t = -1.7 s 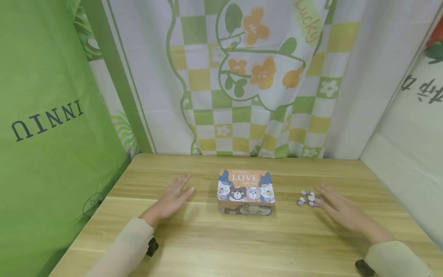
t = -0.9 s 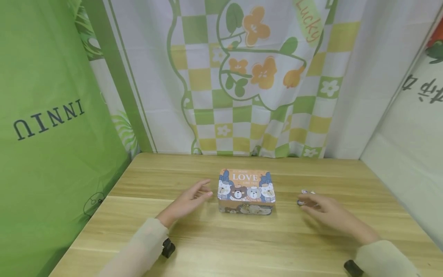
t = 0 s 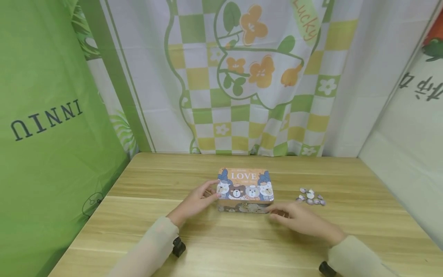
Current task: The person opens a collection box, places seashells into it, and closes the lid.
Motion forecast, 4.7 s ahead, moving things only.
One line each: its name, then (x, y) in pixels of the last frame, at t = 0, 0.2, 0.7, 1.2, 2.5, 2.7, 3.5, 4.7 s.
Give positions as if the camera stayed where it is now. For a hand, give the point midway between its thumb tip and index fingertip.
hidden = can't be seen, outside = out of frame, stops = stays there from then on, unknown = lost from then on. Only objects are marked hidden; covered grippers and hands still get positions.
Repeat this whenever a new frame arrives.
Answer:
left hand: (224, 186) (224, 186) (224, 186) (224, 187) (224, 185) (224, 183) (223, 183) (223, 171)
right hand: (270, 212) (262, 213) (253, 212) (253, 213) (247, 210) (248, 207) (249, 200) (274, 172)

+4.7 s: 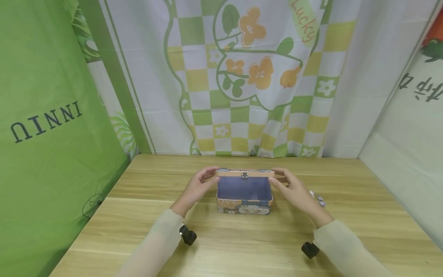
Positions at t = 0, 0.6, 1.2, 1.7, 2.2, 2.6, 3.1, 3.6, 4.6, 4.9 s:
bear-print tin box with hinged lid: (244, 189) (244, 184) (244, 180) (244, 178) (244, 180) stops
left hand: (222, 172) (220, 162) (220, 156) (221, 153) (223, 155) (223, 159) (224, 158) (225, 163) (225, 184) (225, 184)
right hand: (273, 173) (273, 160) (272, 155) (270, 154) (268, 157) (268, 161) (268, 162) (271, 164) (280, 171) (288, 175)

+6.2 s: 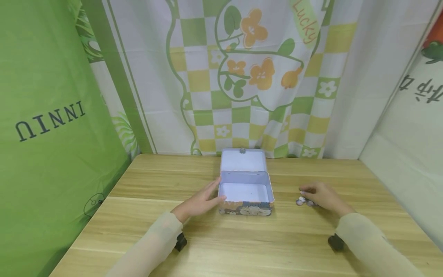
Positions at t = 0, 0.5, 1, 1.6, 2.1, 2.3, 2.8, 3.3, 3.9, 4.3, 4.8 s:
small purple-white seashell: (302, 192) (301, 188) (289, 180) (262, 177) (241, 180) (237, 181) (236, 185) (240, 189) (245, 193) stops
right hand: (302, 191) (301, 186) (290, 178) (263, 178) (243, 180) (239, 181) (236, 184) (237, 184) (254, 181) (272, 181) (289, 188)

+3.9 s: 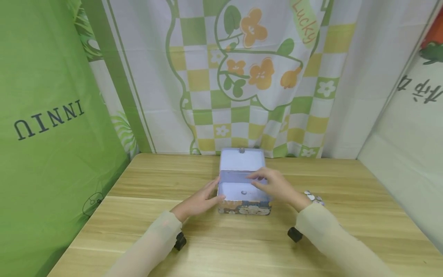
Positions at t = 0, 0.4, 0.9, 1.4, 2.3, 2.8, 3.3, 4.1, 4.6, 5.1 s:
small purple seashell: (297, 202) (297, 202) (297, 202) (297, 202) (297, 202) (296, 198) (292, 188) (266, 181) (246, 184) (237, 187)
right hand: (253, 180) (271, 180) (288, 187) (296, 198) (296, 201) (296, 197) (292, 188) (267, 182) (248, 185) (239, 187)

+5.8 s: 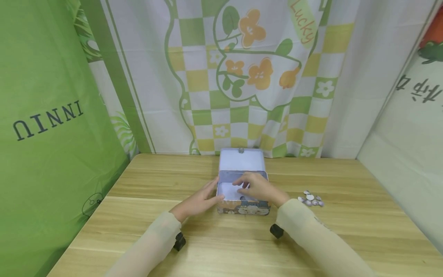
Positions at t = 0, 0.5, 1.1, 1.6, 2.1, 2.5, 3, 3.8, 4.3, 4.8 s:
small white seashell: (300, 199) (300, 199) (300, 199) (300, 199) (300, 199) (300, 199) (300, 199) (297, 189) (284, 185) (262, 185)
right hand: (238, 188) (243, 185) (262, 181) (283, 183) (295, 190) (299, 197) (299, 198) (297, 189) (284, 184) (262, 186)

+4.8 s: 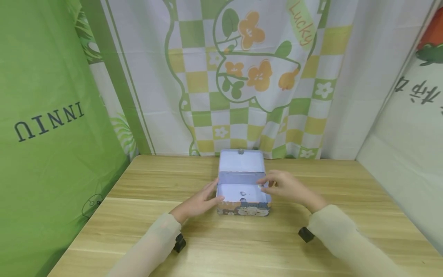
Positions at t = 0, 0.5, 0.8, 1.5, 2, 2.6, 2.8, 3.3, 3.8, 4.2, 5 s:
small white seashell: (261, 186) (251, 188) (249, 189) hidden hidden hidden hidden hidden hidden hidden hidden
small purple-white seashell: (307, 204) (307, 204) (307, 204) (307, 204) (307, 204) (307, 204) (307, 204) (307, 204) (306, 204) (305, 204) (299, 195)
right hand: (262, 187) (253, 189) (252, 190) (253, 189) (273, 187) (297, 194) (301, 198) (306, 204) (305, 204) (305, 203) (298, 193)

